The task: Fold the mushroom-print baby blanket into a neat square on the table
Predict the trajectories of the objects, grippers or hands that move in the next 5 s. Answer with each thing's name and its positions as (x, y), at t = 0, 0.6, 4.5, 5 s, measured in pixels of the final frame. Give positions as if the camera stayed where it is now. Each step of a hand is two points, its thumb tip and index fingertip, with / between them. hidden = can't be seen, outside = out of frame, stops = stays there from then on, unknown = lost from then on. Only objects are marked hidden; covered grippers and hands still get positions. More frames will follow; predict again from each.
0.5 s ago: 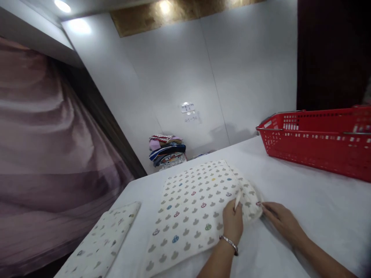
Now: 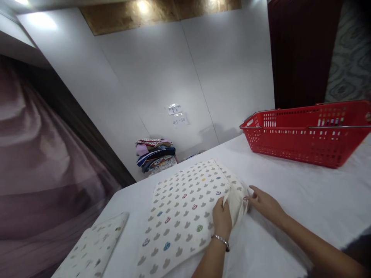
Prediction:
white mushroom-print baby blanket: (188, 208) (186, 208) (192, 210) (197, 216)
left hand: (226, 202)/(229, 200) (237, 214)/(232, 199) unknown
right hand: (247, 196)/(247, 189) (241, 200)/(238, 192) (256, 204)/(254, 194) (248, 200)/(245, 189)

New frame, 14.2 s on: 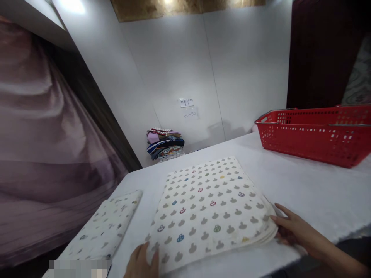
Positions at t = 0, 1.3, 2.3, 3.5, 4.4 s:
right hand: (269, 214)/(275, 205) (272, 219)/(266, 217) (273, 219)/(270, 213) (276, 221)/(274, 216) (275, 221)/(275, 217)

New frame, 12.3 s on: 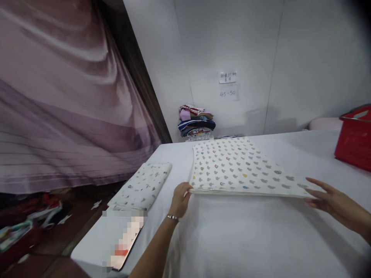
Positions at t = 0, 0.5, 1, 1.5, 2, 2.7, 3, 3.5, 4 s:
white mushroom-print baby blanket: (235, 164) (237, 181) (237, 183) (239, 184) stops
left hand: (189, 195)/(193, 193) (184, 222)/(190, 217) (190, 233)/(197, 219) (214, 230)/(218, 227) (214, 228)/(217, 225) (229, 225)/(231, 227) (227, 229)/(232, 230) (231, 227)/(232, 230) (229, 225)/(231, 228)
right hand: (307, 195)/(305, 184) (318, 221)/(315, 217) unknown

